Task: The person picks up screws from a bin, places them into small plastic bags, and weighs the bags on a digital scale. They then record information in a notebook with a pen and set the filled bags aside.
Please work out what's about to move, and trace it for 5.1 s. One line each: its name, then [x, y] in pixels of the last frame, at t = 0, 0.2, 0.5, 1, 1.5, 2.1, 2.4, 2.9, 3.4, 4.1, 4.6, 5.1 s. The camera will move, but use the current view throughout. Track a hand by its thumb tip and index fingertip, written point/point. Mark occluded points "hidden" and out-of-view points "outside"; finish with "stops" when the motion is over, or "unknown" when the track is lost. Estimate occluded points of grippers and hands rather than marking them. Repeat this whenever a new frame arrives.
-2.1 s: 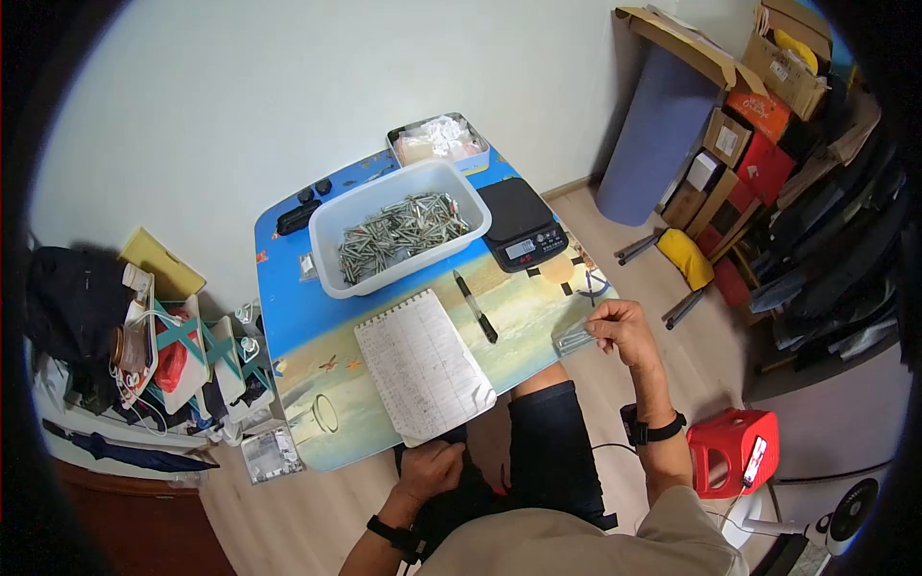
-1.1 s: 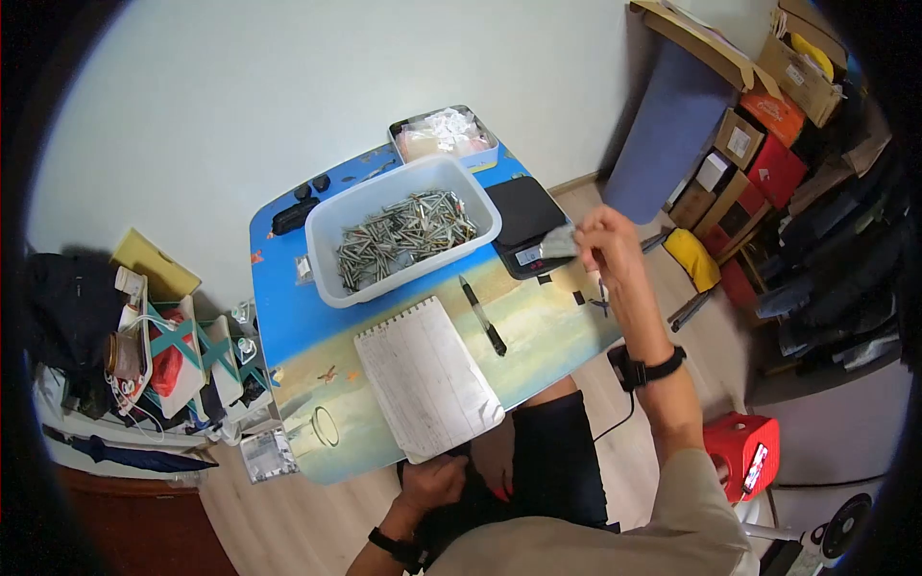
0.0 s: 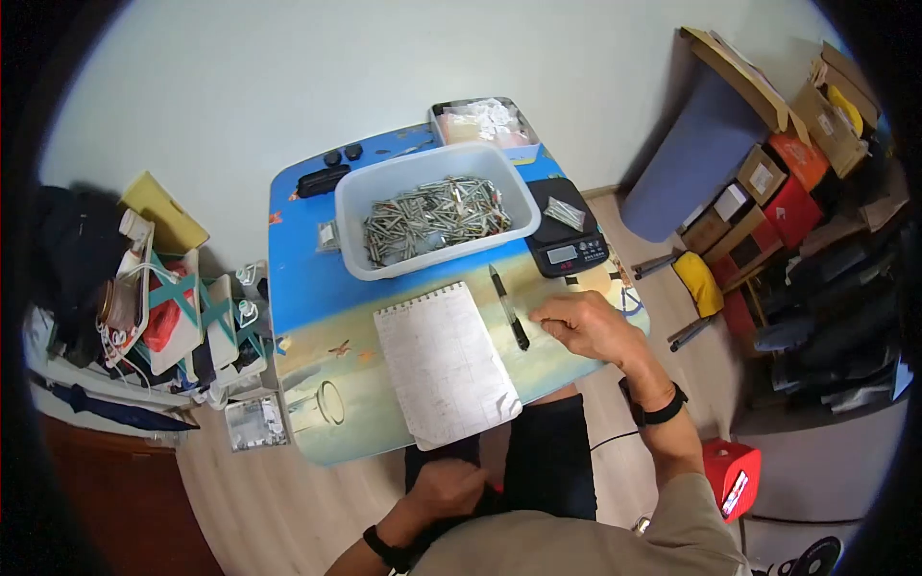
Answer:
spiral notebook: [445, 364] [445, 364] [445, 364] [445, 364] [445, 364] [445, 364] [445, 364] [442, 355] [387, 351] [420, 350] [435, 360] [446, 366]
small white paper label: hidden hidden hidden hidden hidden hidden hidden hidden [457, 322] [466, 375] [501, 418] [444, 350]
left hand: [475, 480]/[484, 473] [457, 497]/[463, 486] [461, 483]/[468, 467] [448, 461]/[455, 450] [429, 478]/[427, 467] [409, 444]/[413, 440] [434, 428]/[439, 419] [467, 426]/[470, 380] [373, 428]/[376, 410] [405, 428]/[408, 407] [448, 424]/[441, 395] [447, 426]/[443, 400]
right hand: [546, 321]/[542, 314] [504, 256]/[498, 247] [448, 219]/[443, 213] [498, 210]/[496, 204] [684, 176]/[679, 171] [577, 209]/[579, 202] [580, 217]/[575, 201] [546, 333]/[522, 321] [512, 342]/[503, 334] [486, 393]/[486, 383] [516, 424]/[515, 417] [456, 347]/[445, 338]

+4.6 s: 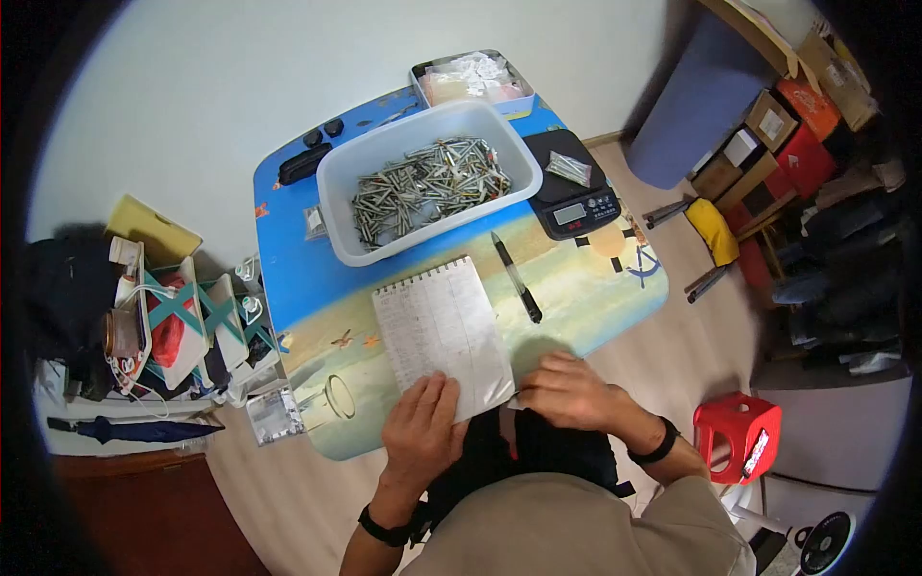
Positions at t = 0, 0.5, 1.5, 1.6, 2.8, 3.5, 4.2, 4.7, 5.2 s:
black pen: [516, 278] [516, 278] [547, 306] [554, 303] [476, 297] [521, 284] [503, 319] stops
small white paper label: [516, 402] [448, 333] hidden hidden [442, 327] [441, 332] stops
left hand: [460, 410]/[450, 381] [459, 413]/[452, 388] [453, 342]/[446, 329] [452, 339]/[446, 326] [432, 360]/[440, 336] [434, 369]/[444, 338] stops
right hand: [532, 404]/[530, 397] [462, 327]/[449, 318] [572, 305]/[552, 297] [577, 306]/[562, 296] [465, 330]/[471, 322] [501, 258]/[486, 296] [460, 326]/[466, 323] stops

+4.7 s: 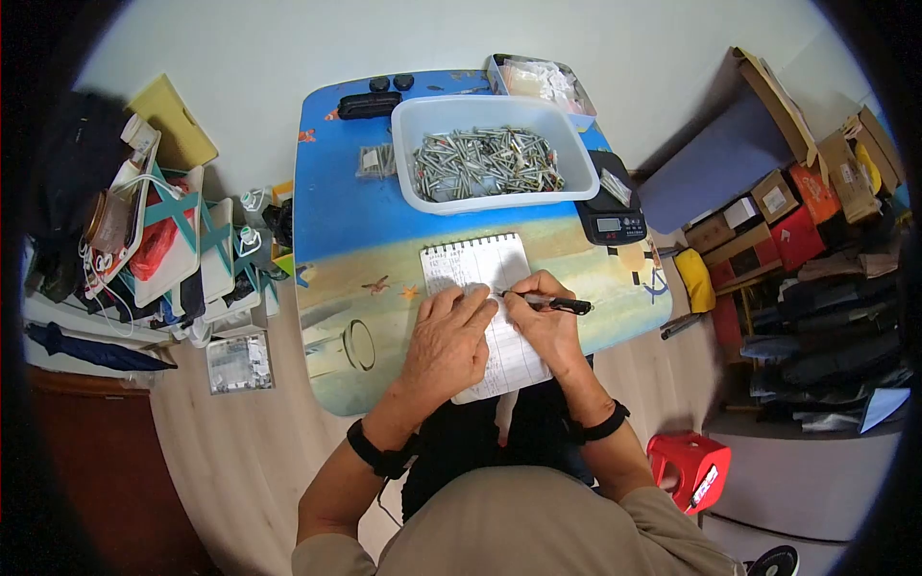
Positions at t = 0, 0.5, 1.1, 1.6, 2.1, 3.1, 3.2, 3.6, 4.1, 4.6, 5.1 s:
small plastic bag of screws: [615, 187] [615, 187] [615, 187] [615, 187] [615, 187] [615, 187] [615, 187] [614, 183] [633, 225] [499, 408] [497, 407]
black pen: [545, 300] [545, 297] [551, 297] [551, 297] [552, 297] [551, 262] stops
left hand: [475, 337]/[491, 306] [474, 337]/[490, 306] [476, 340]/[489, 305] [475, 337]/[491, 305] [475, 337]/[491, 305] [478, 337]/[494, 307] [476, 337]/[494, 307] [465, 337]/[487, 307] [479, 345]/[495, 302] [464, 394]/[495, 384] [469, 402]/[490, 387]
right hand: [506, 296]/[513, 299] [508, 295]/[516, 298] [514, 293]/[522, 297] [512, 294]/[524, 298] [515, 293]/[522, 296] [595, 258]/[584, 221] [619, 226]/[621, 196] [626, 199]/[627, 193] [647, 220]/[650, 226] [517, 384]/[519, 390] [517, 403]/[518, 406]

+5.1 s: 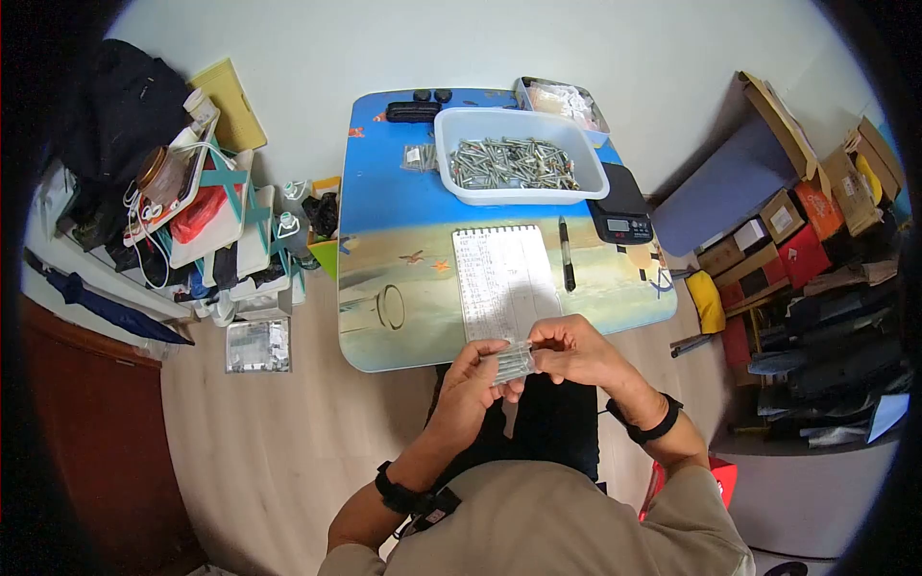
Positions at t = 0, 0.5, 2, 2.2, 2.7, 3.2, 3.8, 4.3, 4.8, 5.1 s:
small plastic bag of screws: [513, 363] [516, 369] [489, 340] [502, 346] [508, 363] [504, 369] [502, 366] [492, 363] [482, 353] [479, 348]
small white paper label: hidden hidden [528, 285] [529, 321] [528, 351] [515, 362] [505, 362] [497, 358] [484, 348] [482, 346]
left hand: [488, 355]/[508, 345] [512, 371]/[518, 360] [470, 336]/[484, 331] [477, 340]/[493, 335] [483, 356]/[497, 350] [483, 361]/[497, 356] [481, 357]/[495, 353] [468, 354]/[483, 350] [459, 346]/[474, 342] [468, 346]/[477, 337]
right hand: [531, 361]/[532, 364] [534, 364]/[542, 370] [526, 295]/[516, 287] [528, 327]/[522, 318] [529, 355]/[528, 351] [527, 364]/[530, 354] [518, 362]/[521, 358] [515, 354]/[513, 352] [505, 357]/[500, 342] [504, 357]/[496, 342]

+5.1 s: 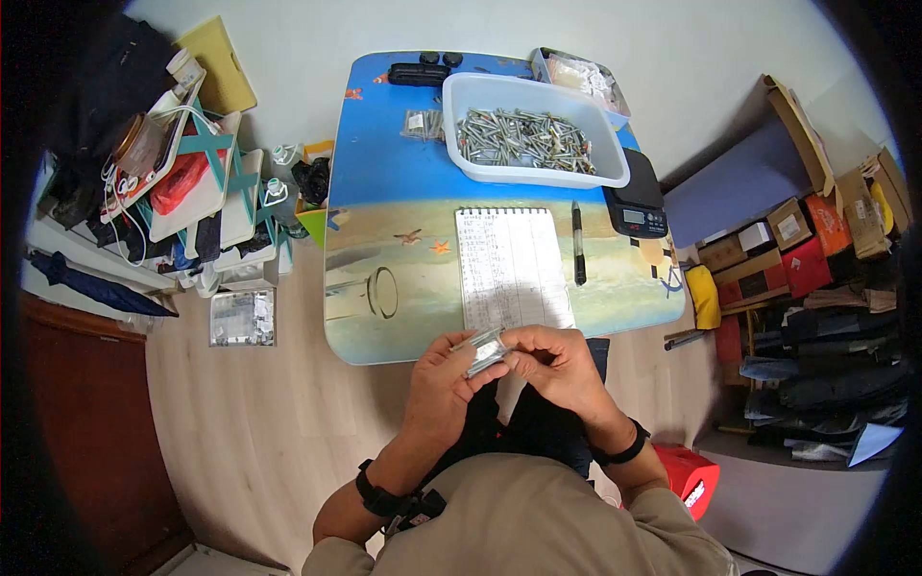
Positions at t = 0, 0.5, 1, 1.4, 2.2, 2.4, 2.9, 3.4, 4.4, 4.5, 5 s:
small plastic bag of screws: [483, 351] [479, 346] [429, 271] [411, 210] [388, 124] stops
small white paper label: [487, 350] [484, 349] [430, 272] [411, 210] [390, 125] stops
left hand: [469, 344]/[479, 333] [474, 352]/[478, 330] [433, 297]/[451, 290] [402, 226]/[409, 238] [376, 131]/[372, 140] [383, 131]/[374, 142] [375, 147]/[358, 164] [557, 223]/[553, 242] [471, 264]/[476, 267] [467, 250]/[475, 257] [446, 227]/[463, 234]
right hand: [507, 358]/[500, 341] [498, 338]/[500, 332] [453, 266]/[454, 278] [433, 245]/[425, 246] [579, 341]/[570, 335] [579, 346]/[570, 340] [582, 383]/[573, 376] [671, 216]/[666, 211] [619, 72]/[617, 64] [594, 76]/[592, 66] [590, 75]/[588, 73]

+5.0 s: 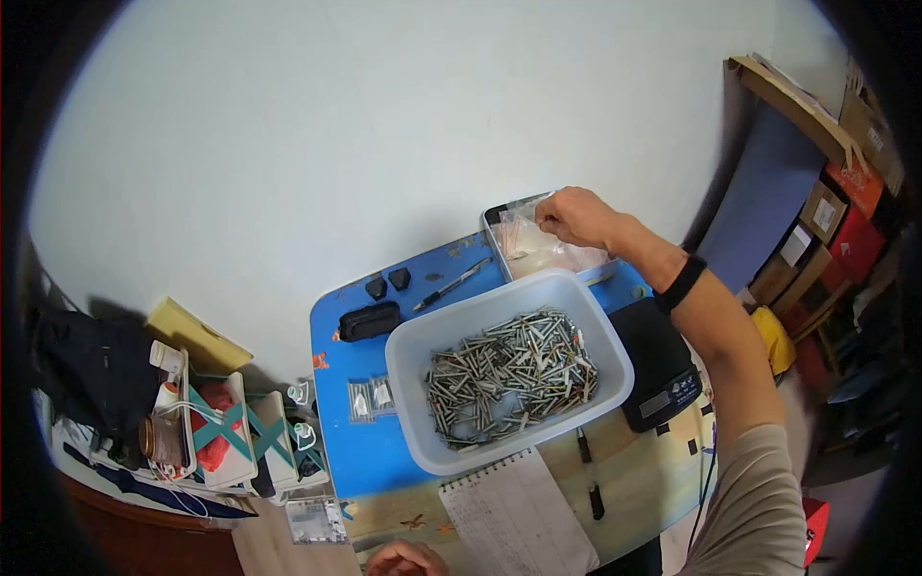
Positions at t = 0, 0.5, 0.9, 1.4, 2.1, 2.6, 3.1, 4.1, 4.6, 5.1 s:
empty small clear zip bag: hidden [526, 226] [533, 229] outside outside outside outside outside outside outside
left hand: outside/[430, 567] outside/[410, 575] outside/[404, 572] outside outside outside outside outside outside outside
right hand: [549, 228]/[546, 227] [544, 231]/[531, 226] [542, 220]/[539, 216] outside outside outside outside outside outside outside

